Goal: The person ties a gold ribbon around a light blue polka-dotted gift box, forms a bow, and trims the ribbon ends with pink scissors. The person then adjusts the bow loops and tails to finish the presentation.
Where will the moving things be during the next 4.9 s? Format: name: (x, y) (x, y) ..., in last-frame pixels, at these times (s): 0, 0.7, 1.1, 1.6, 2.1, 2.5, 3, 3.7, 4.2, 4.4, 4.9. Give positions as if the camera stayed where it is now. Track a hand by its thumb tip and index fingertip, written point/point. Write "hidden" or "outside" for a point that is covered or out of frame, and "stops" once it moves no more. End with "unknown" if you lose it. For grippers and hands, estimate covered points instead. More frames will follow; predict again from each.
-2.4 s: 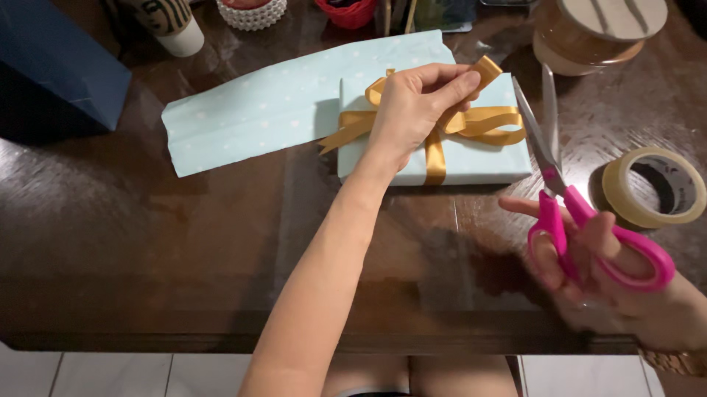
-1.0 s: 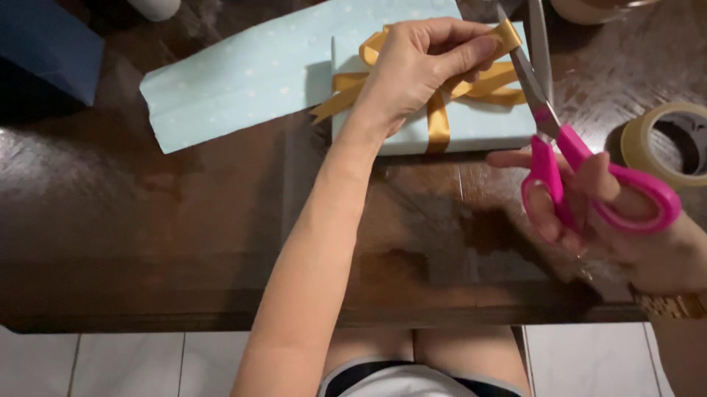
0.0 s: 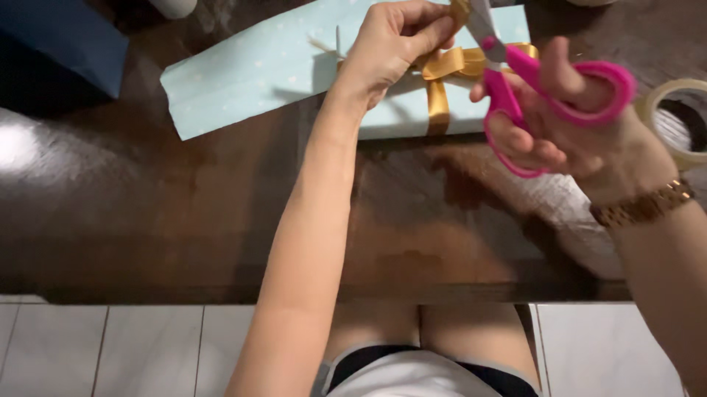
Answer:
pink-handled scissors: (503, 64) (513, 65) (513, 74) (510, 78) (553, 26) outside outside outside outside outside outside
left hand: (452, 22)/(458, 27) (458, 18)/(461, 23) (462, 30)/(466, 35) (462, 33)/(465, 35) (453, 37)/(461, 30) (457, 26)/(449, 3) (447, 19)/(428, 12) (452, 13)/outside (466, 18)/(452, 1) (466, 18)/(455, 3) (460, 20)/(460, 4)
right hand: (571, 39)/(490, 105) (578, 29)/(488, 98) (586, 42)/(493, 111) (583, 43)/(497, 112) (561, 29)/(521, 58) outside unknown

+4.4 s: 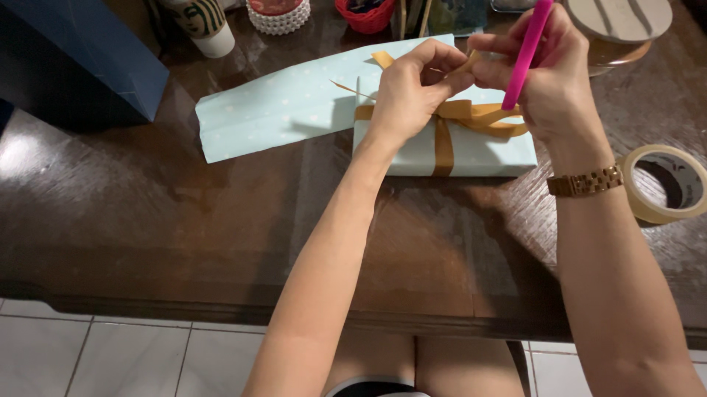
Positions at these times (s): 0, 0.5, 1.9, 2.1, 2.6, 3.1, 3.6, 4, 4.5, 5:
pink-handled scissors: (531, 42) (525, 46) (533, 49) (529, 52) (533, 56) (532, 57) (532, 56) (508, 61) (483, 112) (476, 122)
left hand: (471, 76)/(462, 63) (466, 78)/(467, 65) (463, 69)/(462, 61) (465, 71)/(463, 61) (466, 77)/(465, 69) (464, 78)/(461, 76) (466, 80)/(462, 79) (455, 62)/(457, 62) stops
right hand: (479, 66)/(516, 36) (479, 67)/(511, 38) (488, 64)/(515, 41) (484, 64)/(512, 42) (489, 64)/(512, 50) (486, 67)/(507, 56) (484, 67)/(510, 51) (494, 59)/(481, 48) (477, 122)/(458, 114) (470, 139)/(449, 140)

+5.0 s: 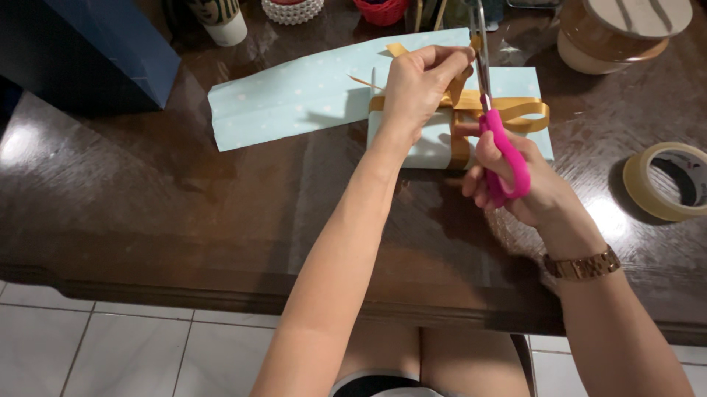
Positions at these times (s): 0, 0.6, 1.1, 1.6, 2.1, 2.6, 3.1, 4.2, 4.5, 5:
pink-handled scissors: (490, 116) (492, 115) (493, 114) (494, 115) (496, 116) (559, 62) (479, 9) (551, 63) (564, 89) (582, 101)
gold satin ribbon bow: (460, 100) (460, 102) (460, 102) (460, 102) (461, 102) (461, 102) (471, 113) (455, 102) stops
left hand: (467, 53)/(470, 56) (469, 60)/(468, 64) (469, 60)/(469, 65) (469, 61)/(469, 66) (469, 61)/(469, 65) (470, 65)/(471, 67) (479, 97)/(485, 95) (457, 121)/(511, 95) (430, 78)/(450, 64) (438, 79)/(431, 73)
right hand: (485, 131)/(461, 134) (482, 135)/(463, 134) (480, 136)/(461, 139) (480, 139)/(461, 143) (480, 140)/(464, 143) (525, 101)/(547, 69) (486, 70)/(502, 36) (558, 94)/(566, 61) (572, 113)/(580, 87) (534, 84)/(536, 85)

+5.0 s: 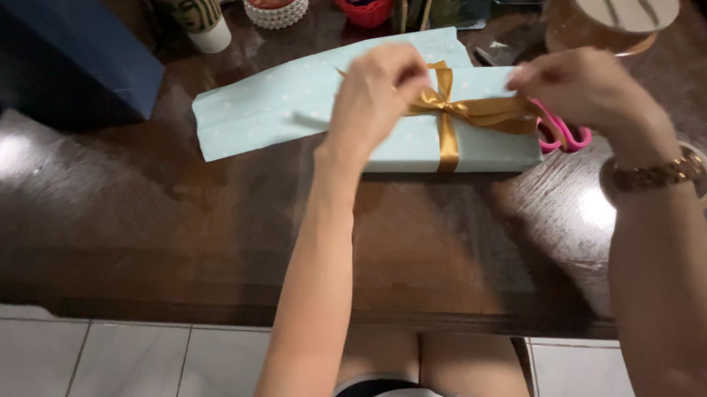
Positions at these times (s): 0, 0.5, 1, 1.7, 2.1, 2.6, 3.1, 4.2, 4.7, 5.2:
light blue polka-dotted gift box: (447, 118) (447, 118) (447, 118) (447, 118) (447, 118) (447, 118) (447, 118) (447, 118) (435, 115) (457, 61)
gold satin ribbon bow: (445, 106) (449, 109) (444, 107) (441, 110) (442, 110) (445, 106) (445, 106) (445, 104) (440, 103) (461, 61)
left hand: (426, 84)/(418, 78) (409, 87)/(386, 70) (401, 119)/(390, 96) (390, 108)/(390, 104) (384, 108)/(384, 103) (404, 46)/(389, 55) (404, 90)/(390, 80) (426, 160)/(418, 179) (418, 147)/(383, 153) (402, 71)/(379, 56)
right hand: (523, 85)/(526, 86) (488, 83)/(489, 65) (450, 110)/(449, 97) (449, 112)/(448, 105) (449, 115)/(449, 106) (547, 57)/(554, 100) (506, 110)/(525, 99) (454, 67)/(468, 68) (461, 85)/(478, 64) (500, 48)/(482, 55)

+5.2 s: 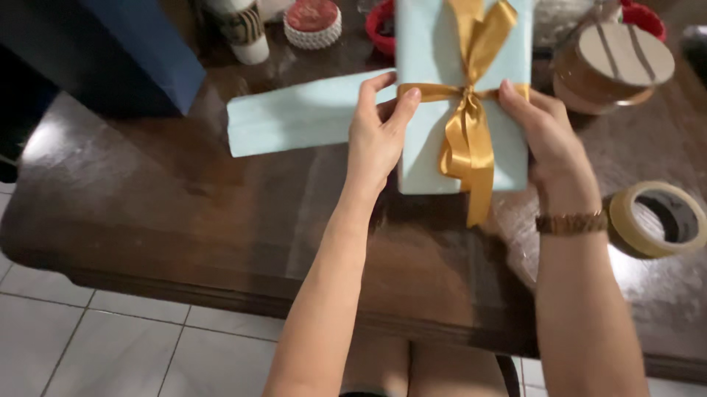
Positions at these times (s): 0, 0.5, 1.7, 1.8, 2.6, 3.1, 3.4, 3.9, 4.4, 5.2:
light blue polka-dotted gift box: (464, 90) (460, 85) (490, 58) (489, 60) (460, 76) (447, 86) (444, 85) (447, 87) stops
gold satin ribbon bow: (468, 93) (460, 90) (489, 68) (485, 69) (455, 83) (441, 96) stops
left hand: (415, 94)/(396, 80) (414, 53)/(402, 53) (421, 98)/(369, 57) (432, 111)/(381, 66) (394, 114)/(373, 60) (394, 74)/(365, 36) (419, 78)/(415, 60) (431, 77)/(424, 69) (418, 65)/(403, 56) (428, 82)/(421, 69)
right hand: (503, 84)/(487, 89) (491, 114)/(470, 101) (492, 105)/(478, 99) (491, 102)/(479, 94) (526, 100)/(530, 87) (518, 105)/(516, 93) (517, 106)/(513, 95) stops

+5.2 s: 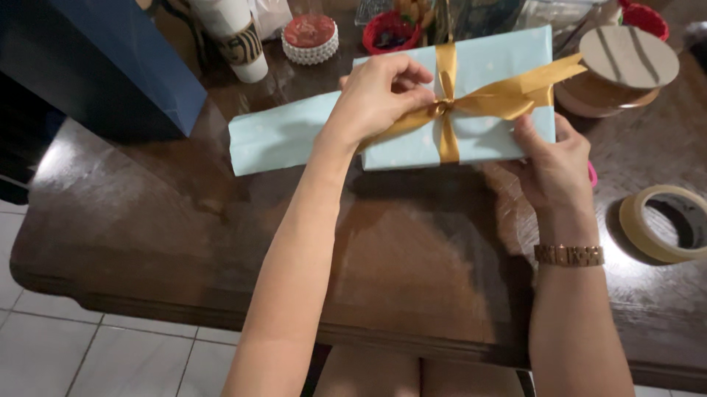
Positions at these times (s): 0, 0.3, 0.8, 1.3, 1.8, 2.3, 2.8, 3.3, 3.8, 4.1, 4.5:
light blue polka-dotted gift box: (453, 101) (453, 102) (457, 102) (452, 117) (448, 138) stops
gold satin ribbon bow: (445, 106) (447, 105) (450, 104) (446, 115) (444, 130) stops
left hand: (430, 96)/(423, 82) (437, 91)/(430, 84) (412, 72)/(396, 71) (412, 106)/(394, 95) (413, 116)/(403, 117) (435, 123)/(429, 119) (436, 121)/(427, 117) (433, 117)/(427, 110) (427, 114)/(419, 109) (427, 110)/(418, 108) (420, 106)/(403, 114)
right hand: (524, 113)/(517, 108) (524, 113)/(517, 108) (528, 112)/(518, 113) (526, 119)/(510, 125) (508, 138)/(529, 140) (459, 128)/(481, 126) (460, 136)/(479, 123) (460, 130)/(473, 116) (466, 126)/(479, 117) (469, 122)/(483, 113) (471, 118)/(486, 109)

